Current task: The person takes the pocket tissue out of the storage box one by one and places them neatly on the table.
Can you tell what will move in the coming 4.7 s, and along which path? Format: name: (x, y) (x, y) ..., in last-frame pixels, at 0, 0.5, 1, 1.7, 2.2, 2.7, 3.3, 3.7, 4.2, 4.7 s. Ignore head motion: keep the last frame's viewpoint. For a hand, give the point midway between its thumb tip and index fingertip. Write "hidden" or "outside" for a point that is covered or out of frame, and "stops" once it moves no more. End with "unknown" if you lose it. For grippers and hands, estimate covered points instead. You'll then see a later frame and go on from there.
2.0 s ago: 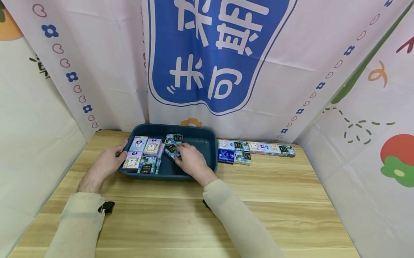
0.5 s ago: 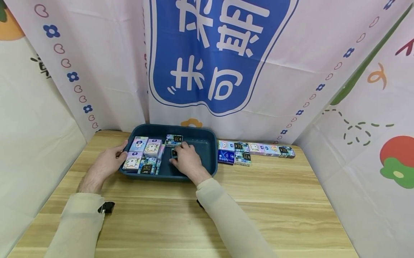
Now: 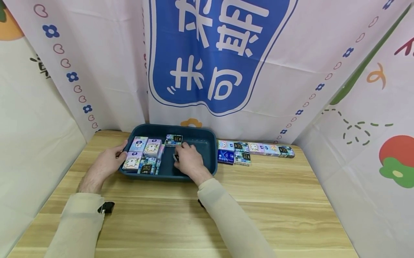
teal floral tissue pack with black label: (178, 156) (183, 156) (191, 152) (211, 144) (231, 143) (246, 146) (257, 150) (258, 154) stops
right hand: (171, 158) (175, 156) (181, 151) (202, 143) (220, 142) (234, 145) (245, 149) (248, 153) (246, 155) (245, 157)

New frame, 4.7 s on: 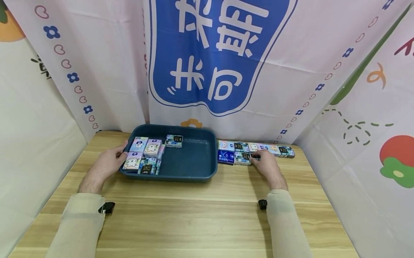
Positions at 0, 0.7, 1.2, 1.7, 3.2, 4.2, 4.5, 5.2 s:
teal floral tissue pack with black label: (148, 166) (148, 166) (148, 166) (148, 166) (147, 172) (154, 170) stops
right hand: (245, 157) (245, 157) (229, 149) (198, 151) (139, 175) (148, 174) stops

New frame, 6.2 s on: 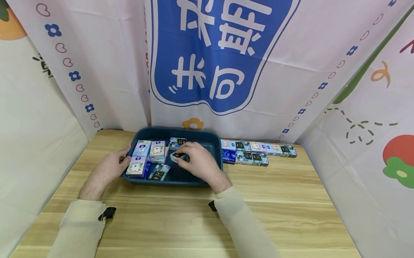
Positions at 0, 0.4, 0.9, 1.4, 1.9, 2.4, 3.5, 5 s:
teal floral tissue pack with black label: (179, 156) (198, 150) (224, 146) (244, 146) (260, 148) (273, 151) (276, 158) hidden
right hand: (171, 158) (190, 150) (214, 144) (232, 143) (249, 146) (261, 148) (266, 157) (251, 149)

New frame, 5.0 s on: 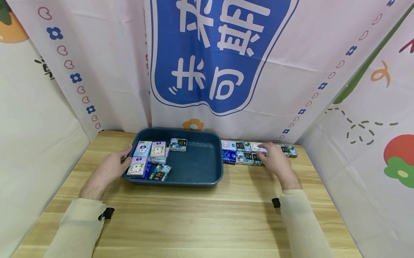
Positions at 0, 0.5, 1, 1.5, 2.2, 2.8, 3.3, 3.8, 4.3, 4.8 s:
teal floral tissue pack with black label: (160, 173) (160, 173) (160, 173) (160, 173) (159, 173) (157, 174) (165, 172) (169, 172) (180, 170) (181, 168)
right hand: (251, 149) (225, 147) (196, 151) (175, 158) (155, 170) (151, 174) (160, 174) (164, 176) (174, 172) (174, 169)

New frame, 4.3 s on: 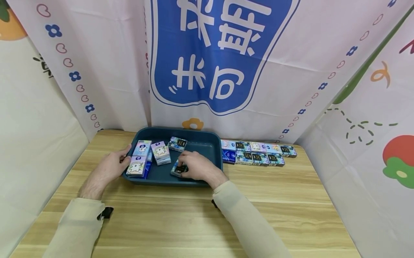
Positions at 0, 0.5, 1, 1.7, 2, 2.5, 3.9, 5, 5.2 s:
teal floral tissue pack with black label: (179, 169) (181, 168) (182, 167) (189, 161) (197, 157) (214, 148) (279, 148) (293, 157) (292, 158)
right hand: (174, 171) (173, 169) (175, 167) (181, 161) (188, 157) (205, 148) (265, 145) (284, 154) (284, 156)

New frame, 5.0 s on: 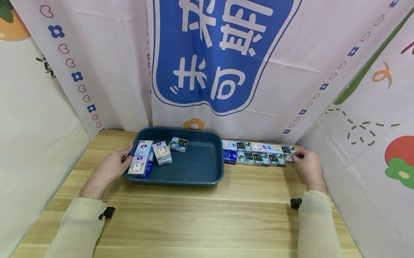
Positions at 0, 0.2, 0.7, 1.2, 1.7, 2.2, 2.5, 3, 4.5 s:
right hand: (285, 155) (285, 157) (284, 160) (280, 160) (280, 159) (273, 150) (259, 146) (234, 144) (176, 152)

